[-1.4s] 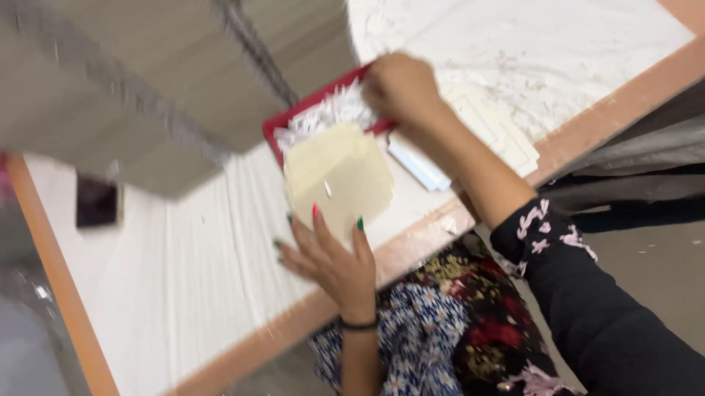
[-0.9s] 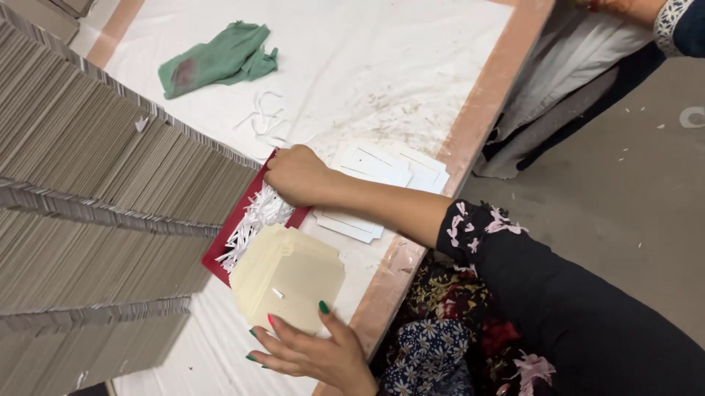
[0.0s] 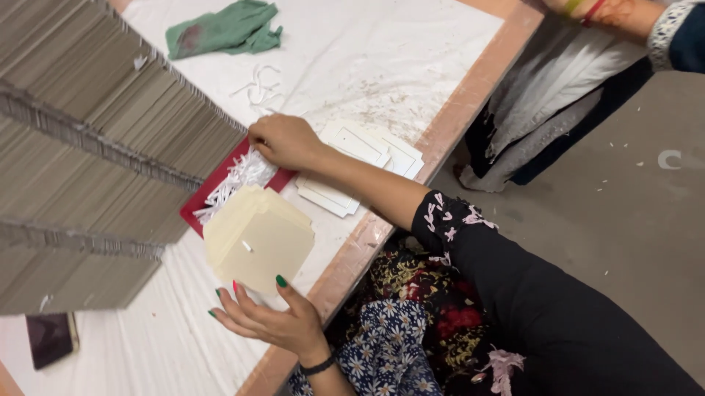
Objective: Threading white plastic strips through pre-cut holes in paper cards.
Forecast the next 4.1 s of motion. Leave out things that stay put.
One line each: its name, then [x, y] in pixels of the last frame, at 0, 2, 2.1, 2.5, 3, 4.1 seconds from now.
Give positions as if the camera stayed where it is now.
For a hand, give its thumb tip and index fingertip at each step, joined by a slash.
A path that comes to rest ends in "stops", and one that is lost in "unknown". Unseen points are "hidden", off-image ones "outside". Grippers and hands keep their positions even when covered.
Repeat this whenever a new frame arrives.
black smartphone: [52, 335] [52, 335] [52, 335] [52, 335] [52, 335] [54, 305]
left hand: [279, 280]/[235, 285] [267, 282]/[237, 282] [267, 281]/[237, 280] [268, 274]/[239, 273] [274, 275]/[250, 275] [88, 279]/[8, 307]

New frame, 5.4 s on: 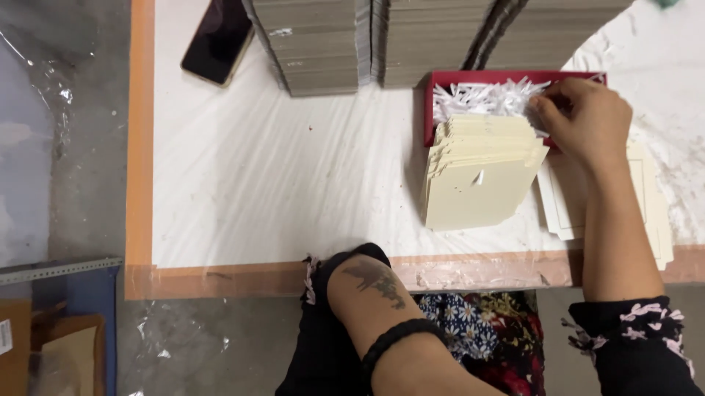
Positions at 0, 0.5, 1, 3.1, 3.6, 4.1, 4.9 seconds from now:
black smartphone: [218, 41] [218, 41] [218, 41] hidden hidden hidden [240, 41]
left hand: [468, 27]/outside [279, 33]/[202, 14] [228, 44]/[146, 40] unknown
right hand: [539, 101]/[550, 100] [544, 101]/[555, 101] [545, 101]/[553, 98] [554, 103]/[568, 104] [555, 106]/[565, 107] [555, 113]/[566, 114] [549, 88]/[555, 87]

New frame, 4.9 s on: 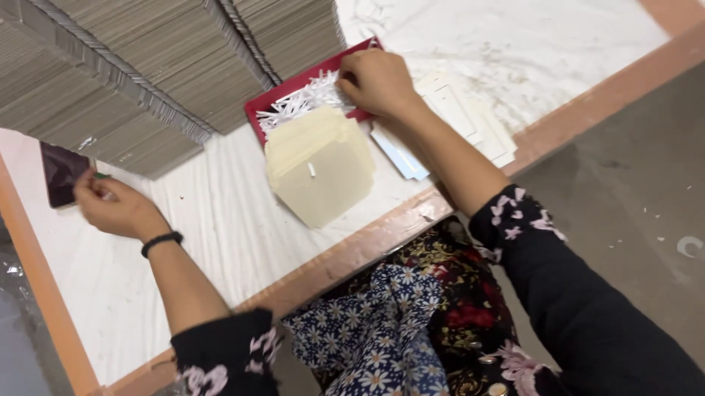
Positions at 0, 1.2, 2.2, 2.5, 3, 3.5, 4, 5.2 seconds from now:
white plastic strip: hidden hidden [391, 42] [407, 84] [360, 274] [372, 290] [363, 296] hidden
left hand: [97, 183]/[91, 174] [345, 262]/[325, 248] [317, 274]/[337, 246] [306, 279]/[315, 255] [365, 300]/[369, 294] [376, 310]/[371, 306] [354, 299]/[329, 266] [294, 289]/[288, 274]
right hand: [340, 83]/[346, 79] [368, 61]/[371, 64] [396, 42]/[393, 35] [413, 71]/[411, 61] [367, 253]/[362, 231] [384, 289]/[384, 263] [370, 312]/[360, 291] [420, 102]/[424, 100]

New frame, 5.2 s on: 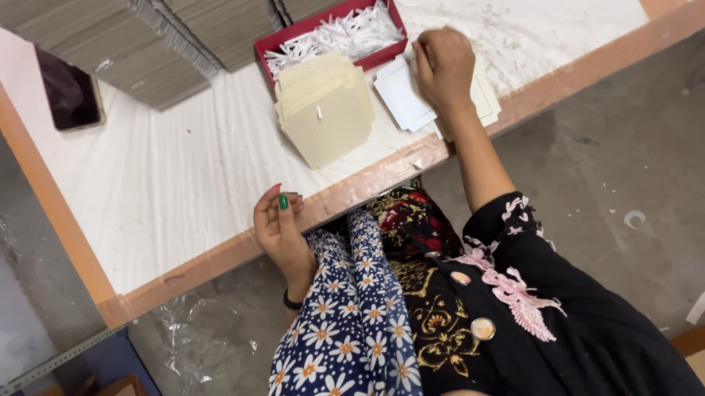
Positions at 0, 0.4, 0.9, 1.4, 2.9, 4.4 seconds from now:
cream paper card with printed frame: [416, 90] [424, 90] [359, 184] [346, 171] [355, 172] [342, 163]
white plastic strip: hidden hidden [353, 117] [344, 182] [351, 173] [328, 196]
left hand: [284, 200]/[279, 187] [278, 205]/[274, 193] [356, 178]/[326, 136] [327, 194]/[321, 176] [329, 199]/[325, 182] [320, 193]/[320, 190]
right hand: [414, 47]/[418, 45] [436, 40]/[439, 41] [363, 115]/[366, 112] [350, 184]/[353, 176] [357, 175]/[359, 175] [335, 198]/[335, 187]

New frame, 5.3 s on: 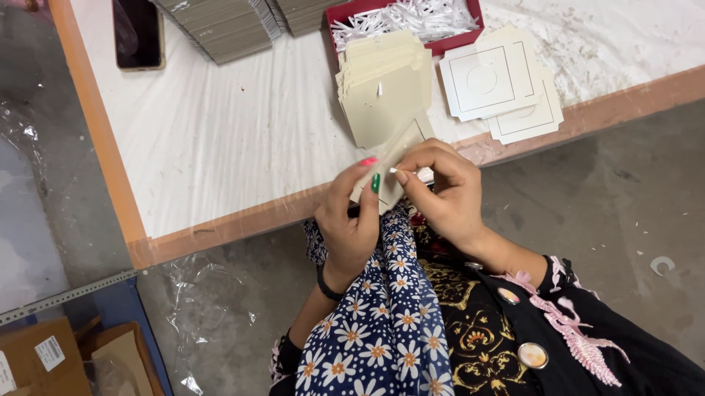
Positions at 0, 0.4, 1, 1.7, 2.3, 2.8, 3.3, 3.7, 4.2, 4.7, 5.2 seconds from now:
cream paper card with printed frame: [393, 160] [396, 157] [398, 156] [358, 124] [352, 146] [367, 148] [381, 157] [372, 154] [352, 153] [382, 136] [376, 109]
white plastic strip: [393, 171] [399, 158] [396, 159] [399, 181] [393, 184] [388, 187] [384, 185] [389, 189] [382, 151] [377, 120] [373, 94]
left hand: [372, 181]/[368, 164] [377, 184]/[374, 169] [378, 185]/[378, 170] [404, 191]/[393, 175] [391, 182]/[377, 183] [375, 181]/[368, 180] [371, 183]/[376, 176] [380, 189]/[378, 179] [377, 193]/[374, 180] [400, 177]/[399, 162] [399, 173]/[393, 142]
right hand: [400, 176]/[401, 172] [405, 162]/[404, 160] [403, 162]/[403, 160] [409, 179]/[406, 175] [402, 193]/[398, 180] [393, 195]/[387, 186] [399, 180]/[398, 179] [391, 203]/[391, 189] [389, 199]/[395, 188] [387, 115]/[392, 106] [415, 1]/outside

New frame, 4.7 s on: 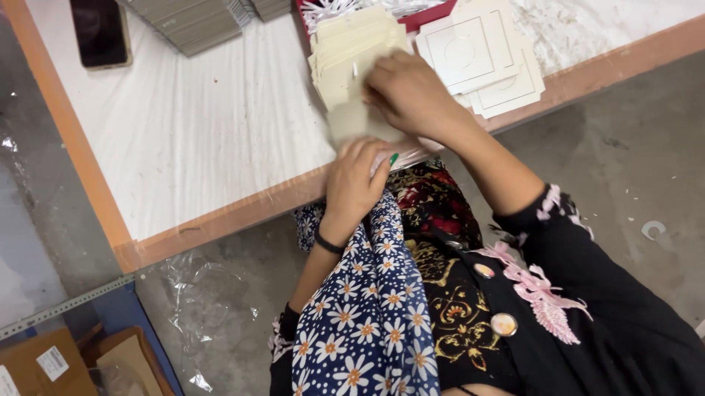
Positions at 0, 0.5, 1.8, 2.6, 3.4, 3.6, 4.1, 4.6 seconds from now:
cream paper card with printed frame: [366, 119] [358, 93] [362, 86] stops
cream paper card with printed frame: [459, 52] [459, 52] [459, 52] [459, 52] [453, 57] [461, 56] [402, 160] [382, 148]
white plastic strip: [360, 104] [354, 71] stops
white plastic strip: hidden hidden [378, 147] [373, 157] [393, 125] [398, 116] [412, 94] [381, 154]
left hand: [387, 160]/[384, 145] [386, 156]/[377, 125] [373, 156]/[371, 147] [368, 159]/[346, 127] [341, 144]/[326, 121] [342, 145]/[334, 126] [398, 156]/[377, 110] [362, 157]/[359, 136]
right hand: [368, 97]/[374, 87] outside [384, 150]/[378, 141] [377, 165]/[375, 159] [466, 7]/[471, 4] [478, 11]/[481, 10] [422, 84]/[424, 85] [390, 154]/[391, 151]

